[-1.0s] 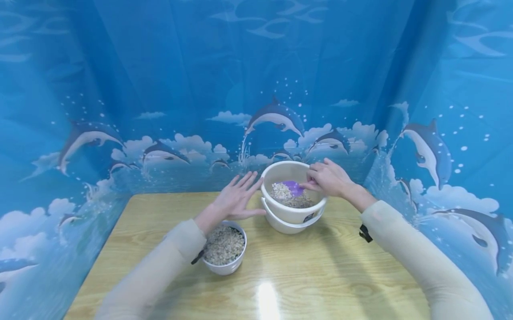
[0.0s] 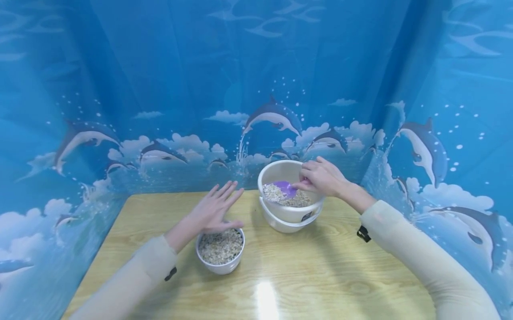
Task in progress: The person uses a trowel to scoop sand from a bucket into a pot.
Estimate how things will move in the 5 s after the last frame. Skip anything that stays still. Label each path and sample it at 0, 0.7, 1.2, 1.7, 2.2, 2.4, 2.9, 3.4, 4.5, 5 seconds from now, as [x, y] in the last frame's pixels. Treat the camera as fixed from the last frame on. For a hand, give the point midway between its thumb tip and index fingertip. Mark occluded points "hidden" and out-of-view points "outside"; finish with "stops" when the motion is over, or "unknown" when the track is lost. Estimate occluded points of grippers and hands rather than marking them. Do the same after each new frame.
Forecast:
purple plastic trowel: [283, 190] [274, 198] [265, 205] [256, 209] [250, 213] [247, 213] [244, 214] [241, 216] stops
left hand: [243, 206] [232, 221] [223, 230] [218, 237] [216, 241] [215, 241] unknown
right hand: [299, 187] [290, 192] [281, 197] [271, 201] [264, 204] [261, 204] [258, 206] [256, 206] stops

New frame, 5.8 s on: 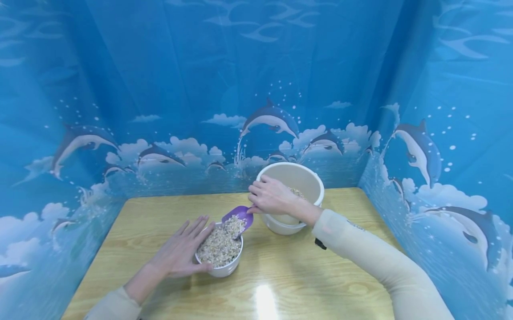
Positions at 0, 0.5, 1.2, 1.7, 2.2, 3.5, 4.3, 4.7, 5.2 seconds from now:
purple plastic trowel: [239, 219] [240, 219] [240, 219] [238, 225] [234, 231] [234, 231] [244, 223] [254, 216] [267, 209]
right hand: [251, 208] [252, 207] [252, 208] [250, 212] [246, 217] [245, 216] [259, 209] [271, 205] [285, 200]

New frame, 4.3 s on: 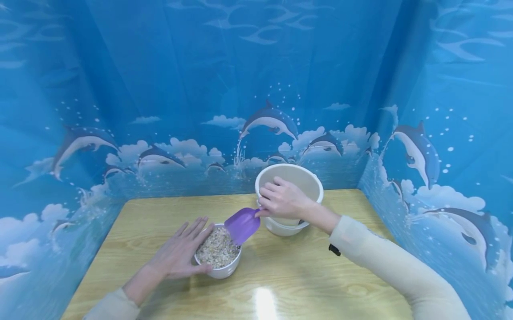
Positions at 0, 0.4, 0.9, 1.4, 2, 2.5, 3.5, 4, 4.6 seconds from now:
purple plastic trowel: [244, 224] [254, 217] [266, 210] [282, 198] [290, 189] [292, 189] [289, 195] stops
left hand: [213, 244] [215, 242] [227, 233] [244, 221] [260, 210] [266, 206] [269, 202] stops
right hand: [258, 210] [270, 206] [284, 201] [300, 191] [307, 184] [309, 183] [303, 188] [299, 188] [297, 190]

